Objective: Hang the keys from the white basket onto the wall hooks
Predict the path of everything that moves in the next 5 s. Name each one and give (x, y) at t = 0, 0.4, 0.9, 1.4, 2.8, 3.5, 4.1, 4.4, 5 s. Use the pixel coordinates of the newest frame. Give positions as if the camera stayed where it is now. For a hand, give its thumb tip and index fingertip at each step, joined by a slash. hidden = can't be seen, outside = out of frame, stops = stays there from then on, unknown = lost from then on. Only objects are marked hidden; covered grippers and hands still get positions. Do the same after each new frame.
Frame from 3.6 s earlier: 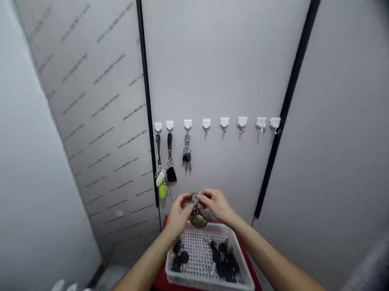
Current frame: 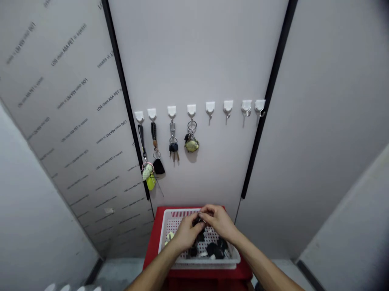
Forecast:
black keys with red-marked fob: (199, 221) (206, 156) (209, 126) (211, 132) stops
black keys on linked silver rings: hidden hidden hidden hidden (194, 241) (202, 215) (230, 150) (229, 123) (228, 132)
left hand: (204, 226)/(209, 217) (211, 156)/(213, 158) (210, 127)/(211, 131) (206, 172)/(204, 162) (186, 240)/(192, 236) (210, 223)/(210, 213) (235, 158)/(237, 160) (233, 131)/(236, 133) (225, 155)/(226, 153)
right hand: (200, 215)/(200, 218) (209, 146)/(210, 149) (211, 114)/(212, 118) (219, 142)/(215, 140) (194, 243)/(190, 238) (205, 203)/(202, 209) (233, 137)/(233, 141) (235, 112)/(234, 113) (238, 126)/(235, 123)

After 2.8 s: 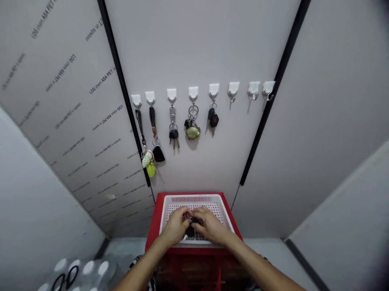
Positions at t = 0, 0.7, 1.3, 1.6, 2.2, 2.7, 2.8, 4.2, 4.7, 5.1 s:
black keys on linked silver rings: (193, 223) (201, 200) (233, 135) (233, 107) (231, 118) stops
bunch of black-headed keys: hidden hidden hidden hidden (223, 234) (212, 231) (211, 230) (204, 191) (209, 189) (233, 159)
left hand: (186, 222)/(192, 219) (210, 207)/(209, 198) (238, 144)/(240, 146) (238, 115)/(241, 117) (227, 141)/(228, 139) (204, 235)/(208, 225) (203, 231)/(207, 223) (210, 194)/(210, 191) (215, 193)/(215, 184) (238, 163)/(238, 158)
right hand: (194, 225)/(189, 221) (205, 188)/(202, 194) (238, 120)/(237, 125) (241, 93)/(240, 94) (243, 109)/(239, 107) (218, 236)/(213, 227) (216, 234)/(213, 225) (208, 187)/(203, 184) (210, 181)/(208, 185) (235, 145)/(234, 148)

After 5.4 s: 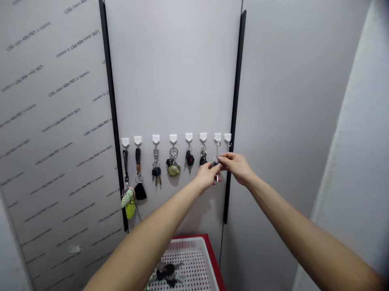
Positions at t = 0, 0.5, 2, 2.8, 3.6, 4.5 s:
bunch of black-headed keys: (215, 167) (217, 150) (218, 155) stops
bunch of black and silver keys: (168, 273) (168, 273) (169, 286) outside outside (184, 258)
left hand: (220, 166)/(222, 168) (215, 159)/(220, 158) (164, 276)/(168, 277) outside/(168, 290) (166, 279)/(170, 284) (175, 259)/(179, 258)
right hand: (217, 158)/(218, 159) (220, 143)/(218, 144) (175, 272)/(169, 275) (178, 290)/(170, 287) (180, 287)/(171, 286) (188, 244)/(187, 249)

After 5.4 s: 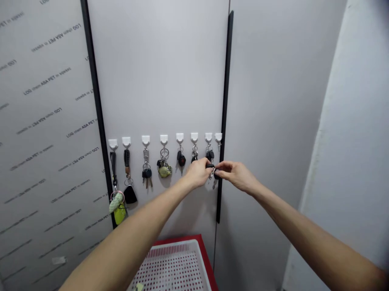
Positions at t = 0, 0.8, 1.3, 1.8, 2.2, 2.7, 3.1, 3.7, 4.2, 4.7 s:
lanyard keychain with lime fob and pale green charm: (117, 204) (117, 204) (117, 204) (117, 204) (117, 204) (117, 204) (115, 204) (84, 186) (146, 278) (137, 283)
black fob with black and brown strap: (129, 183) (129, 183) (129, 183) (129, 183) (129, 183) (129, 183) (128, 184) (104, 160) (156, 256) (174, 273)
keys with round olive-gold charm: (164, 167) (164, 167) (164, 167) (164, 167) (164, 167) (164, 167) (164, 167) (163, 148) (169, 153) (172, 222)
bunch of black and silver keys: (213, 172) (221, 158) (223, 152) (218, 154) stops
left hand: (212, 169)/(212, 168) (213, 156)/(217, 156) (217, 160)/(218, 157) (169, 241)/(173, 225) (146, 186)/(131, 156) (149, 182)/(136, 151) (127, 172)/(111, 162) (109, 134)/(105, 136) (158, 249)/(161, 242) (149, 170)/(144, 167)
right hand: (217, 173)/(215, 171) (224, 149)/(223, 154) (224, 145)/(225, 151) (207, 230)/(206, 232) (161, 183)/(177, 150) (157, 182)/(172, 149) (165, 169)/(168, 160) (162, 134)/(160, 139) (166, 142)/(165, 148) (168, 217)/(167, 224)

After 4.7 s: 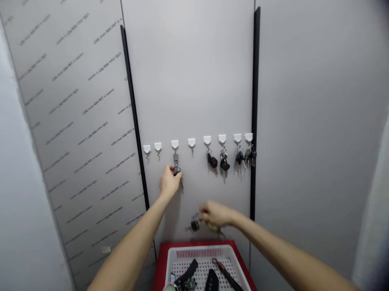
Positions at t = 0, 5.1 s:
keys with round olive-gold charm: (205, 225) outside
bunch of black and silver keys: (250, 155) (253, 137)
left hand: (180, 173)/(175, 170) (197, 290)/(202, 276)
right hand: (203, 219)/(203, 226) (260, 141)/(259, 142)

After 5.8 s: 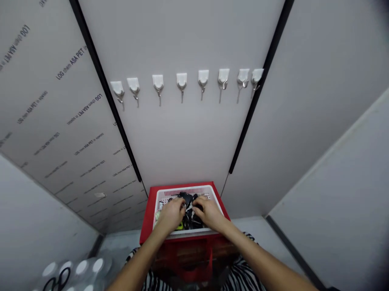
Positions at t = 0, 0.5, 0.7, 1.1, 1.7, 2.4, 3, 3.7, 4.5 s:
lanyard keychain with lime fob and pale green charm: (170, 224) (170, 224) (170, 224) (170, 224) (170, 224) (171, 224) (173, 218) (179, 204) (176, 213)
left hand: (183, 208)/(186, 204) (185, 210)/(187, 205) (183, 189)/(183, 193) (170, 118)/(172, 145) (174, 162)/(176, 179) (164, 230)/(171, 217) (167, 209)/(171, 205) (165, 185)/(176, 187) (176, 196)/(174, 188)
right hand: (195, 207)/(192, 207) (195, 199)/(196, 205) (190, 182)/(194, 197) (199, 112)/(201, 140) (183, 156)/(185, 178) (176, 226)/(177, 219) (175, 226)/(178, 217) (185, 204)/(186, 201) (174, 187)/(171, 183)

